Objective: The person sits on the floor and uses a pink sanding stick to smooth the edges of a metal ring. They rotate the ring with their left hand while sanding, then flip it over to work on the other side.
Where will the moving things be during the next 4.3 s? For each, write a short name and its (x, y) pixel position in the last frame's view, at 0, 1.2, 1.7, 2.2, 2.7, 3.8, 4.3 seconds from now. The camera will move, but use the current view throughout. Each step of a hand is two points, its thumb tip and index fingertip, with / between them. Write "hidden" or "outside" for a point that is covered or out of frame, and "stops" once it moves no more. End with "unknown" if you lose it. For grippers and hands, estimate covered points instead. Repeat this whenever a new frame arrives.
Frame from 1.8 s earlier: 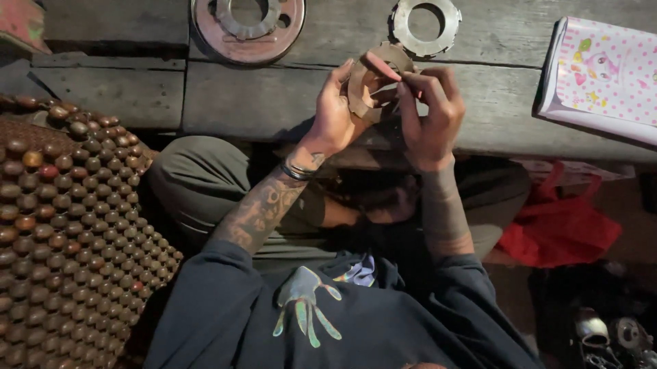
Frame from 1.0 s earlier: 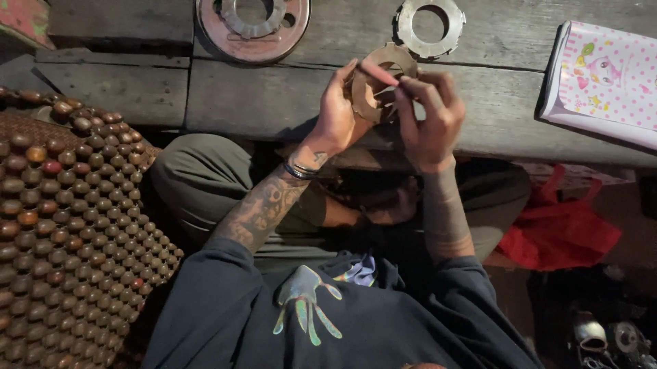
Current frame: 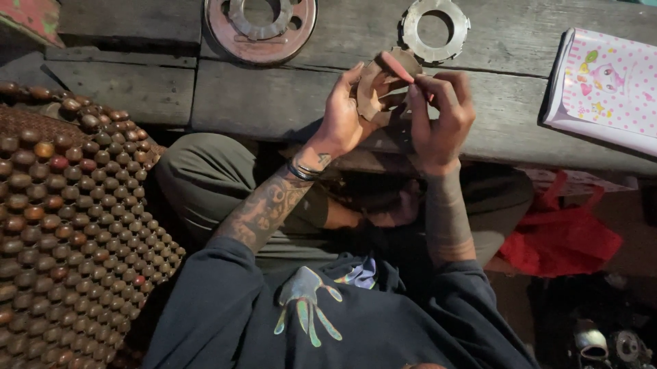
pink sanding stick: (399, 69) (389, 77) (398, 71) (400, 68) (394, 73) (385, 79) (404, 67)

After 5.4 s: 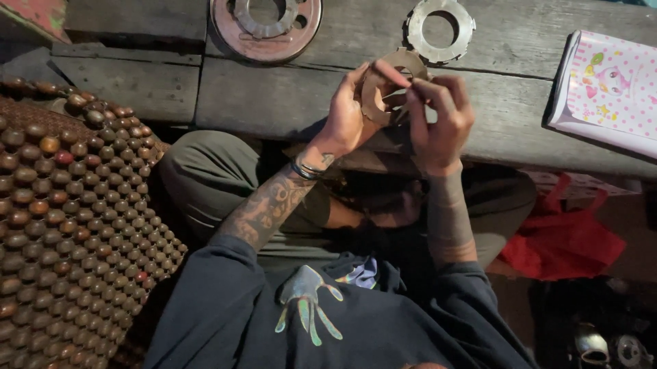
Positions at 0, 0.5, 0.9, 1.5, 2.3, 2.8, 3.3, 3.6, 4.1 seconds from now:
pink sanding stick: (395, 76) (393, 78) (399, 73) (407, 68) (400, 74) (392, 80) (392, 79) (390, 81) (400, 74)

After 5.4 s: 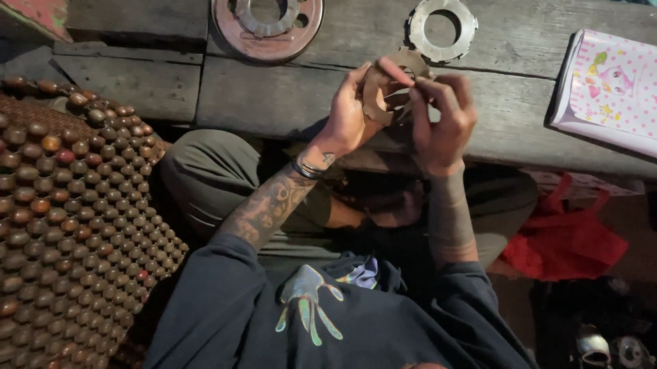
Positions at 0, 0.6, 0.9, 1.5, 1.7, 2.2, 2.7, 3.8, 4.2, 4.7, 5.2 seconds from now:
left hand: (366, 65)/(397, 81) (368, 65)/(401, 81) (367, 65)/(407, 70) (365, 67)/(396, 71) (365, 66)/(397, 83) (367, 64)/(406, 84) (366, 66)/(402, 73) (367, 66)/(404, 69) (365, 65)/(402, 75) (366, 66)/(400, 67) (363, 66)/(397, 81)

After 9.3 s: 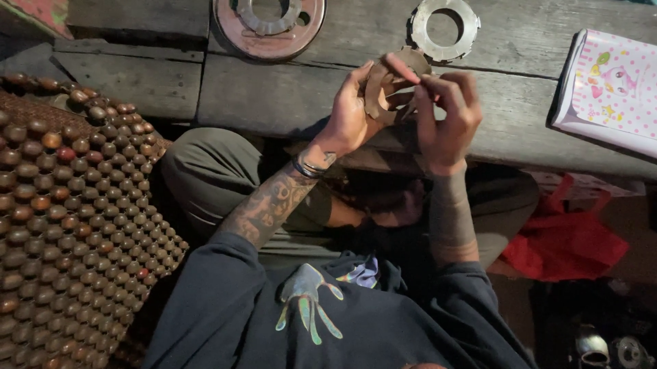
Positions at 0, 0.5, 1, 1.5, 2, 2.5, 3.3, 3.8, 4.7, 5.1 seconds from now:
pink sanding stick: (406, 70) (396, 77) (403, 71) (409, 68) (401, 72) (395, 77) (405, 70) (409, 66) (409, 66) (395, 76)
left hand: (368, 63)/(402, 80) (369, 62)/(404, 86) (366, 64)/(392, 77) (368, 64)/(408, 67) (367, 64)/(404, 75) (368, 62)/(405, 86) (366, 65)/(394, 75) (366, 65)/(404, 64) (366, 64)/(405, 68) (366, 64)/(406, 77)

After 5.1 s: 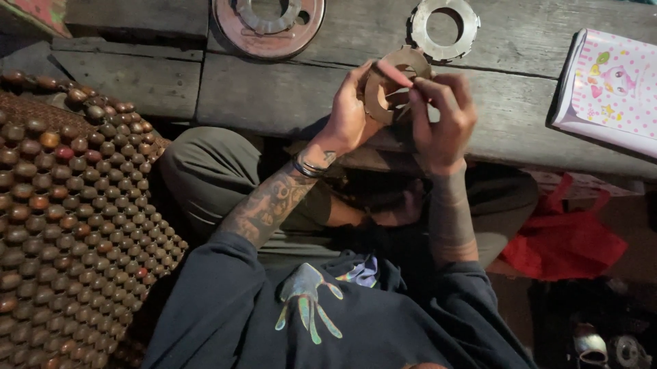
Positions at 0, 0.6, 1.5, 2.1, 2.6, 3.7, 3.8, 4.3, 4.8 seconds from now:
pink sanding stick: (397, 76) (395, 78) (407, 70) (412, 66) (401, 72) (401, 74) (403, 73) (398, 75) (413, 65)

